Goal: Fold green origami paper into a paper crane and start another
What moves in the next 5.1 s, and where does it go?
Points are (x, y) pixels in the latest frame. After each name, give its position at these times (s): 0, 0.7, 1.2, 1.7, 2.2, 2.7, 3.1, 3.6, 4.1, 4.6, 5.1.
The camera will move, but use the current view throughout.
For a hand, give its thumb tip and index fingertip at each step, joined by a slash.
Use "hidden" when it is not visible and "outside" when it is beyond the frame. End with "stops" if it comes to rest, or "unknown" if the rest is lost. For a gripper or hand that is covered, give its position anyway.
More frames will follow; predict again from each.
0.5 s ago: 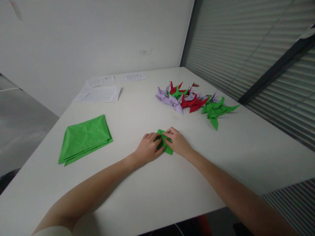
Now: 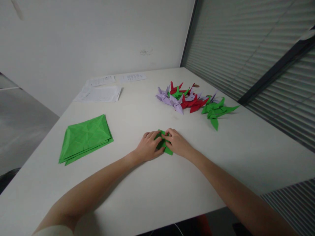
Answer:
folded green origami paper: (165, 143) (165, 143) (166, 143) (166, 143) (166, 143) (167, 142) (166, 142) (166, 141) (167, 138) (165, 136) (167, 135)
left hand: (164, 148)/(164, 142) (165, 149)/(165, 143) (164, 149)/(163, 142) (164, 149)/(167, 144) (165, 149)/(166, 143) (165, 149)/(164, 144) (166, 155)/(167, 150) (162, 147)/(167, 143) (162, 141)/(163, 135) (164, 144)/(165, 141) (166, 156)/(168, 145)
right hand: (165, 141)/(162, 140) (166, 141)/(162, 140) (170, 145)/(166, 145) (168, 144)/(166, 146) (166, 147)/(165, 146) (167, 163)/(168, 145) (169, 155)/(168, 146) (168, 151)/(168, 146) (169, 134)/(169, 129) (172, 144)/(165, 139) (176, 138)/(174, 140)

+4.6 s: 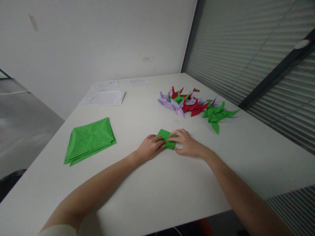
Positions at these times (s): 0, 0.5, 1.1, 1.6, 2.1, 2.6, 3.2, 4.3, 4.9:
left hand: (165, 146)/(166, 143) (168, 159)/(170, 147) (166, 159)/(168, 152) (163, 156)/(164, 155) (161, 152)/(168, 151) (162, 155)/(165, 156) (159, 151)/(170, 147) (168, 157)/(174, 151) (169, 158)/(175, 148)
right hand: (174, 147)/(167, 142) (178, 140)/(175, 142) (175, 137)/(177, 141) (175, 137)/(178, 140) (175, 137)/(178, 140) (175, 137)/(178, 140) (175, 137)/(178, 140) (175, 138)/(180, 138) (174, 138)/(182, 139)

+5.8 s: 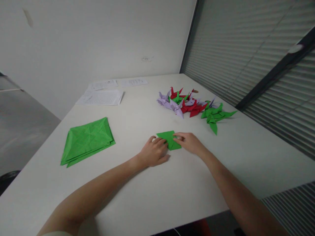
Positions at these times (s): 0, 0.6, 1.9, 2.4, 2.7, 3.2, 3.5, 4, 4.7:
folded green origami paper: (169, 140) (171, 144) (169, 148) stops
left hand: (170, 156)/(169, 146) (169, 158)/(167, 149) (164, 147)/(163, 139) (163, 147)/(164, 140) (165, 150)/(165, 145) (166, 151)/(165, 144) (166, 151)/(166, 145) (166, 151)/(165, 146) (166, 151)/(165, 147)
right hand: (174, 139)/(172, 136) (174, 138)/(173, 136) (172, 144)/(164, 143) (172, 145)/(163, 144) (173, 147)/(164, 145) (172, 149)/(166, 150) (172, 149)/(165, 149) (177, 149)/(167, 147) (172, 151)/(167, 143)

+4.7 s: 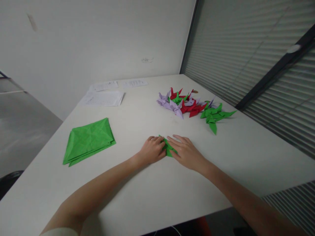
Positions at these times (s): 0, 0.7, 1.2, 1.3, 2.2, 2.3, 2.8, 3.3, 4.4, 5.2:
left hand: (165, 151)/(164, 147) (169, 158)/(171, 153) (169, 155)/(171, 152) (169, 157)/(172, 152) (166, 151)/(166, 148) (166, 151)/(166, 149) (162, 155)/(165, 156) (165, 159)/(172, 153) (164, 159)/(170, 154) (165, 160)/(166, 158)
right hand: (171, 150)/(166, 143) (174, 162)/(171, 151) (174, 154)/(169, 152) (174, 152)/(170, 152) (171, 145)/(174, 147) (171, 145)/(174, 147) (171, 143)/(175, 147) (172, 145)/(175, 147) (177, 156)/(173, 151) (175, 161)/(172, 151)

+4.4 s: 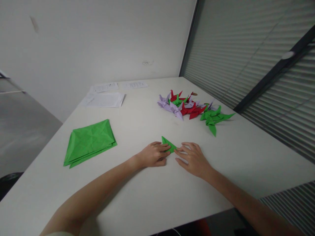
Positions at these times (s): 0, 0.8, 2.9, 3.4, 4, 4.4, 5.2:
right hand: (178, 158)/(174, 152) (176, 162)/(173, 152) (180, 158)/(177, 152) (174, 153)/(171, 145) (172, 150)/(167, 149) (170, 141)/(168, 142) (169, 143)/(168, 144)

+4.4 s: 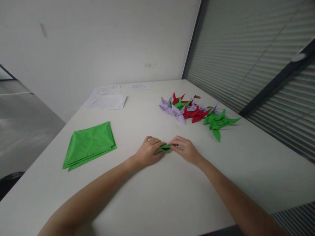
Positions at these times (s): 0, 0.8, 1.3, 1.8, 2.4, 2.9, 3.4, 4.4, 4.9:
folded green origami paper: (165, 147) (166, 148) (163, 143) (162, 141) (162, 141) (162, 141) (162, 141) (163, 146) (166, 146)
left hand: (164, 152)/(167, 145) (169, 163)/(170, 149) (163, 152)/(161, 151) (160, 146)/(161, 142) (157, 153)/(165, 149) (154, 153)/(160, 152) (156, 158)/(163, 151) (160, 156)/(166, 144) (162, 157)/(165, 153)
right hand: (171, 146)/(169, 147) (170, 147)/(169, 149) (169, 151)/(166, 148) (166, 144)/(167, 145) (167, 143)/(170, 147) (164, 153)/(164, 149) (170, 145)/(168, 144) (169, 151)/(166, 150) (171, 148)/(166, 148)

